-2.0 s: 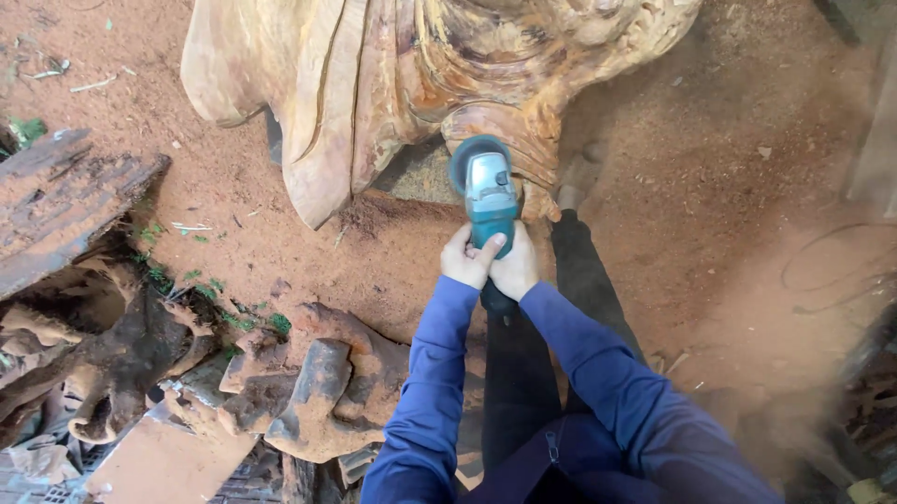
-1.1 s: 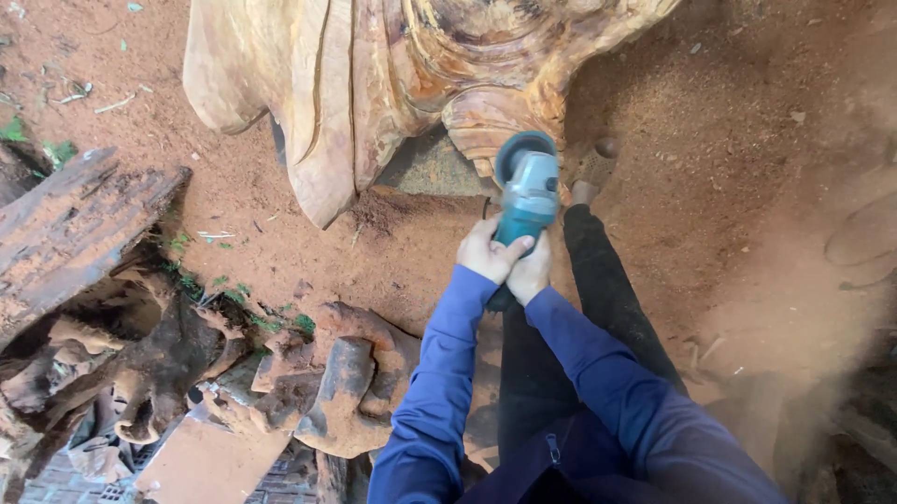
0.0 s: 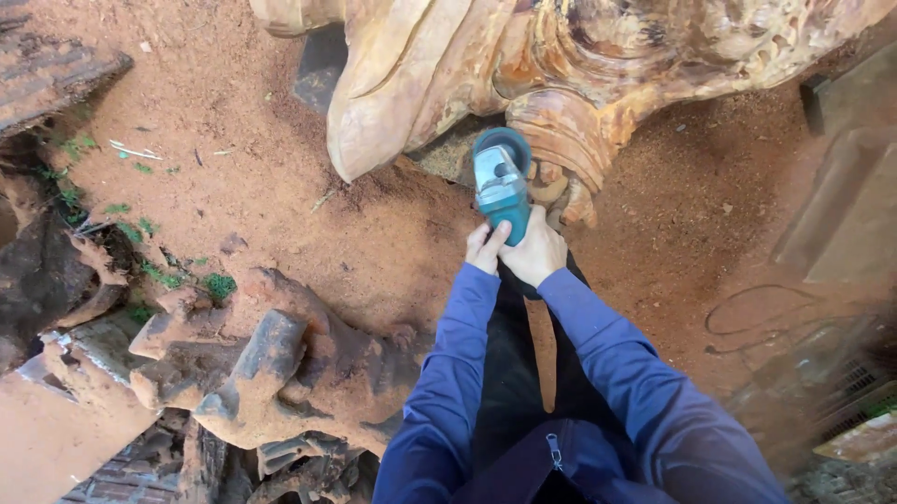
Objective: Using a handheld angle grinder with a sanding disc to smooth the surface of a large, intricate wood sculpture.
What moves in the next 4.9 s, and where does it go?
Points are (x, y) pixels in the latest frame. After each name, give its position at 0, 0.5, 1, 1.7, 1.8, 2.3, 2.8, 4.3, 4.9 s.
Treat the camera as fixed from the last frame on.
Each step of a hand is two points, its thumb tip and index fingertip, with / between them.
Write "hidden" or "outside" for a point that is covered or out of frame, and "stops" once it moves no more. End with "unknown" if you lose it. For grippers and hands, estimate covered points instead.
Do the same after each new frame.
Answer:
teal angle grinder with sanding disc: (505, 202) (528, 195) (573, 197) (665, 214) (631, 202) (642, 191) (669, 206) (667, 167) (642, 163)
left hand: (517, 217)/(506, 212) (538, 214)/(532, 205) (587, 221)/(568, 225) (686, 245)/(659, 244) (661, 231)/(643, 234) (677, 216)/(660, 220) (689, 237)/(665, 226) (706, 187)/(689, 180) (687, 181)/(674, 178)
right hand: (501, 224)/(525, 218) (520, 221)/(548, 218) (555, 225)/(578, 211) (656, 256)/(675, 230) (643, 240)/(661, 218) (653, 226)/(672, 196) (664, 244)/(690, 214) (690, 207)/(698, 167) (675, 193)/(681, 156)

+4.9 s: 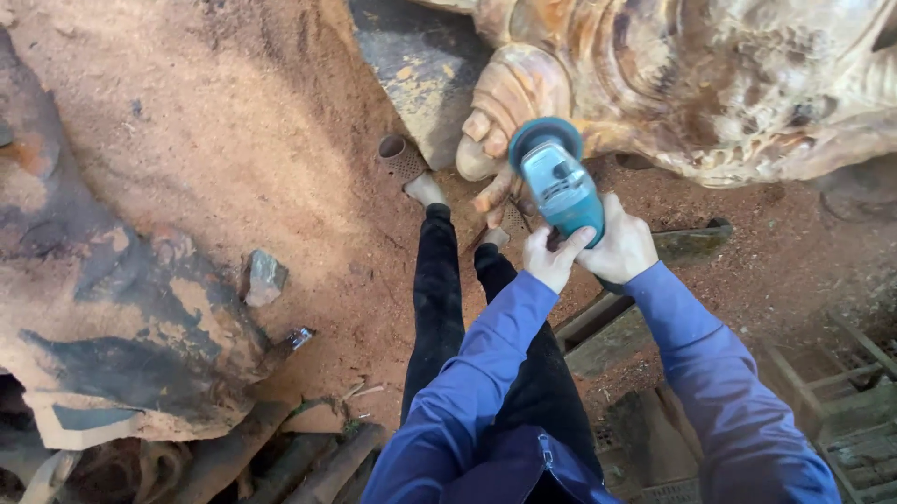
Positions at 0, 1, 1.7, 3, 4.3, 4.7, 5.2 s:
teal angle grinder with sanding disc: (566, 196) (542, 162) (439, 148) (455, 145) (515, 172) (456, 179) (429, 190)
left hand: (596, 231)/(577, 225) (565, 196)/(540, 185) (458, 176)/(439, 174) (457, 171)/(442, 165) (504, 204)/(488, 188) (438, 215)/(428, 201) (416, 235)/(405, 219)
right hand: (580, 236)/(595, 209) (530, 205)/(559, 188) (459, 179)/(487, 182) (435, 157)/(458, 183) (514, 209)/(524, 213) (458, 214)/(477, 228) (419, 228)/(432, 229)

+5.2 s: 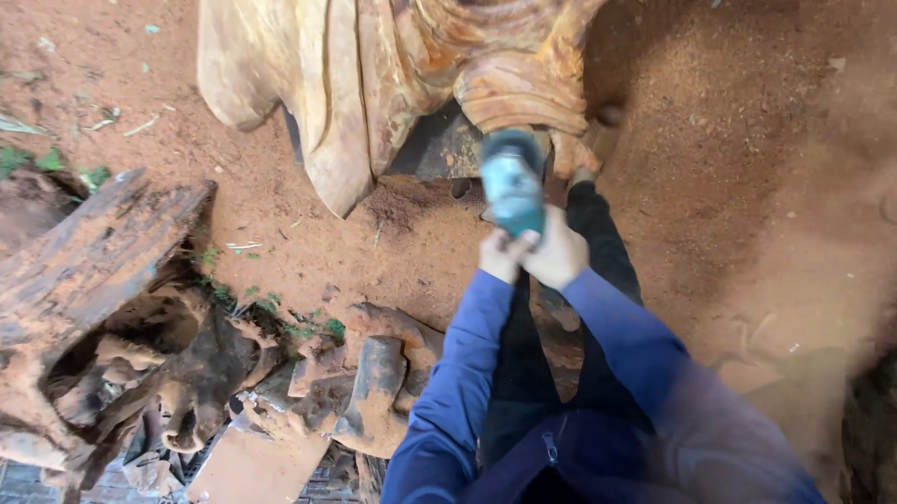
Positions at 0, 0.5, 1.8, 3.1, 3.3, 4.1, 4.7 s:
teal angle grinder with sanding disc: (516, 202) (517, 204) (504, 218) (436, 177) (442, 125) (422, 143) (433, 106)
left hand: (543, 232)/(531, 227) (531, 231)/(525, 223) (524, 235)/(521, 224) (468, 183)/(465, 188) (474, 152)/(475, 150) (456, 151)/(457, 153) (468, 115)/(468, 118)
right hand: (524, 237)/(544, 221) (515, 242)/(537, 220) (507, 246)/(532, 227) (453, 216)/(447, 184) (453, 208)/(447, 172) (451, 175)/(446, 136) (456, 131)/(459, 87)

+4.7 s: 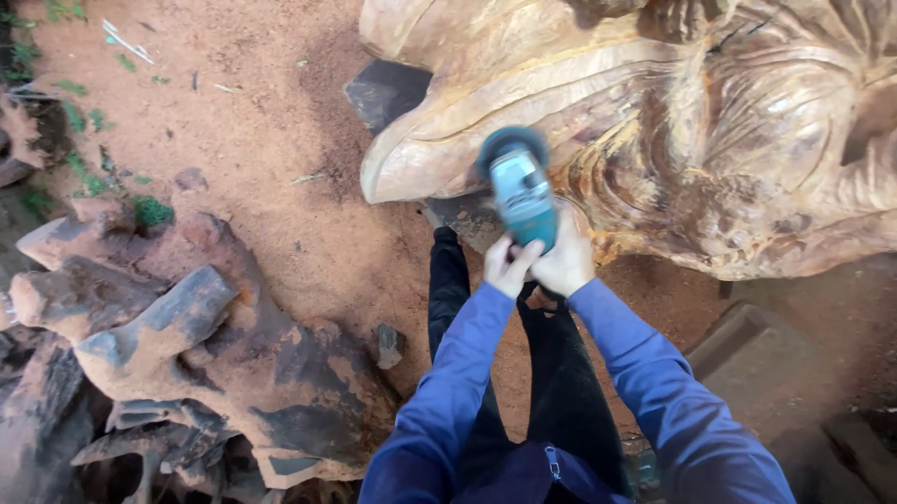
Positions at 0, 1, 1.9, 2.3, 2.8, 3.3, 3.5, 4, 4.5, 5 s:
teal angle grinder with sanding disc: (526, 204) (486, 195) (504, 232) (520, 294) (514, 388) (526, 464) (559, 454) (612, 424) (635, 401) (561, 339)
left hand: (547, 240)/(535, 233) (511, 226)/(506, 222) (475, 271)/(491, 266) (526, 396)/(506, 361) (513, 461)/(532, 424) outside/(553, 495) outside/(574, 488) (618, 486)/(611, 450) (634, 500)/(604, 466) (573, 440)/(548, 413)
right hand: (530, 240)/(553, 214) (499, 237)/(516, 207) (488, 285)/(519, 243) (514, 332)/(514, 303) (519, 427)/(496, 403) outside/(510, 483) outside/(536, 465) (608, 478)/(588, 436) (626, 416)/(605, 388) (566, 356)/(546, 335)

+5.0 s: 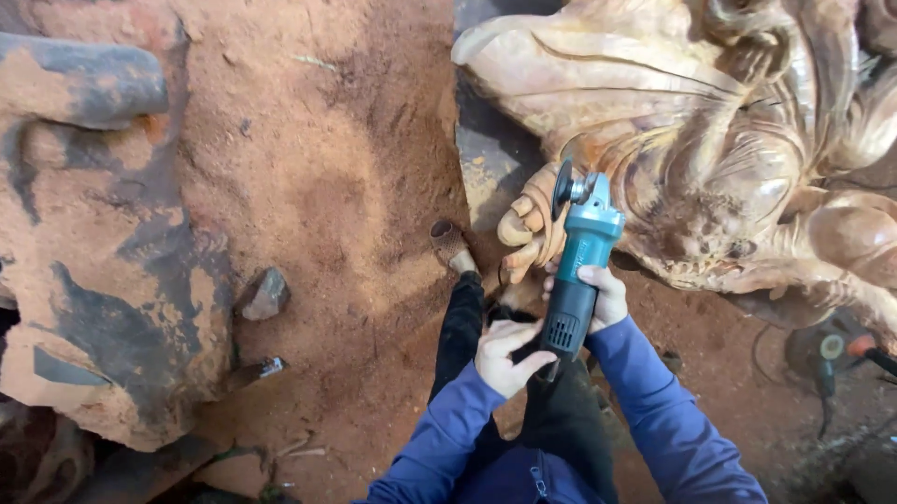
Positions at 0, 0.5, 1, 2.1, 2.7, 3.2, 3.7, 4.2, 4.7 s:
teal angle grinder with sanding disc: (583, 258) (543, 204) (532, 168) (552, 167) (562, 166) (542, 169) (529, 169) (522, 161) (548, 157)
left hand: (552, 355)/(541, 324) (564, 277)/(547, 249) (553, 185)/(548, 189) (574, 186)/(562, 185) (586, 185)/(578, 192) (557, 185)/(559, 195) (543, 180)/(556, 179) (530, 174)/(542, 167) (577, 169)/(579, 163)
right hand: (578, 276)/(555, 262) (541, 249)/(573, 217) (547, 193)/(563, 173) (556, 199)/(569, 179) (569, 198)/(581, 181) (558, 197)/(575, 179) (546, 199)/(570, 176) (542, 201)/(561, 169) (576, 186)/(593, 163)

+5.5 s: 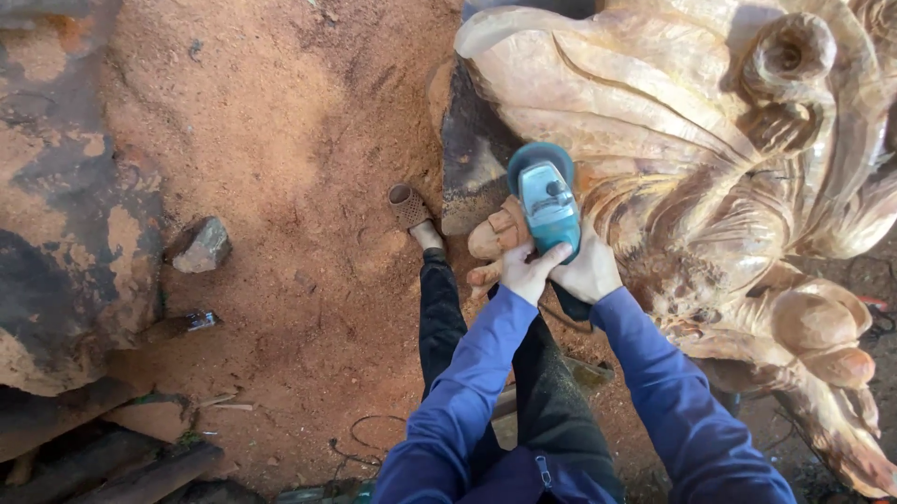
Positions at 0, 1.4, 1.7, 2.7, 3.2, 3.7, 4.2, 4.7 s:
teal angle grinder with sanding disc: (552, 220) (578, 197) (575, 207) (583, 200) (578, 201) (577, 204) (575, 215) (589, 220)
left hand: (576, 239)/(560, 236) (590, 226)/(577, 227) (594, 238)/(583, 236) (584, 236)/(572, 238) (598, 232)/(586, 235) (591, 237)/(582, 239) (597, 245)/(584, 244) (600, 244)/(589, 249)
right hand: (550, 252)/(567, 235) (568, 232)/(587, 217) (575, 242)/(590, 227) (572, 233)/(592, 224) (580, 234)/(596, 221) (575, 241)/(596, 227) (567, 258)/(592, 235) (570, 258)/(596, 249)

